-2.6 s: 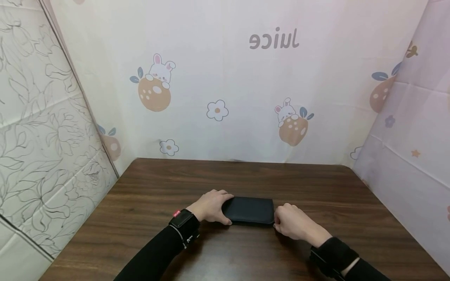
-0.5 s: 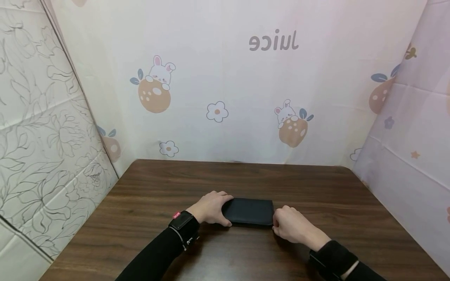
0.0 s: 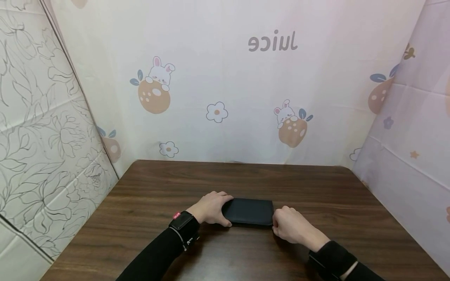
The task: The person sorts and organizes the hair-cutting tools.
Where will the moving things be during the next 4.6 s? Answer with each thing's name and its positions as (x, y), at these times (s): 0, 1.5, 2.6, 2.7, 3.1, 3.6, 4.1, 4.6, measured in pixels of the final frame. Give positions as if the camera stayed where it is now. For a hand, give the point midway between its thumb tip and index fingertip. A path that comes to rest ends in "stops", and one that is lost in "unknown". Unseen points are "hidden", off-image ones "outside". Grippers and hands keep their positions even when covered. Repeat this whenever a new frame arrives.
right hand: (282, 232) (279, 234) (271, 234) (270, 234) (266, 233) (263, 233) (260, 233) (258, 232)

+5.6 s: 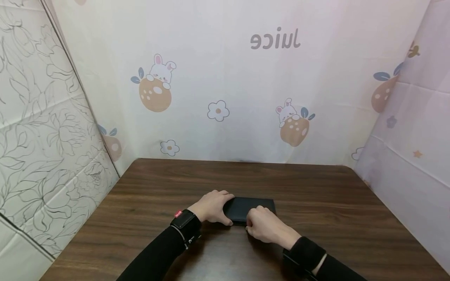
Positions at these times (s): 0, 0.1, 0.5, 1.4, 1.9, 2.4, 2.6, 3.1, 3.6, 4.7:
left hand: (241, 211) (240, 211) (241, 210) (240, 213) (240, 224) (249, 231) (248, 231) (244, 230) stops
right hand: (254, 232) (253, 232) (249, 232) (254, 234) (254, 235) (252, 235) (251, 234) (256, 217) (256, 214) (257, 212)

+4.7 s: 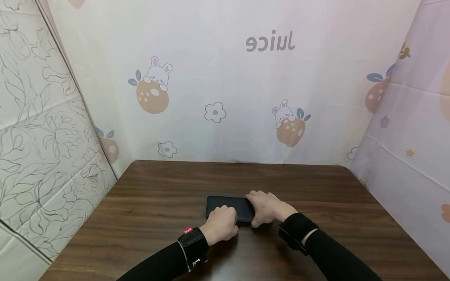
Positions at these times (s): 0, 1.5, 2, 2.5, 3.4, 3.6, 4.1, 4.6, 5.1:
left hand: (240, 230) (235, 230) (235, 230) (235, 230) (234, 230) stops

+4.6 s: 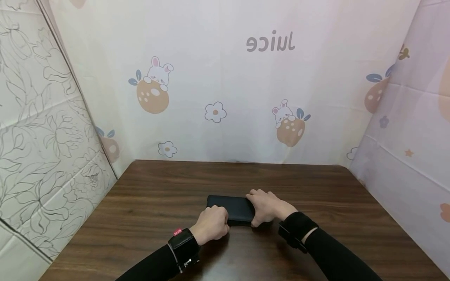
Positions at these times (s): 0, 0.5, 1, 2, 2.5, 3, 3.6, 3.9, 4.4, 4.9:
left hand: (230, 229) (230, 229) (229, 227) (227, 228) (226, 227) (226, 227) (223, 226) stops

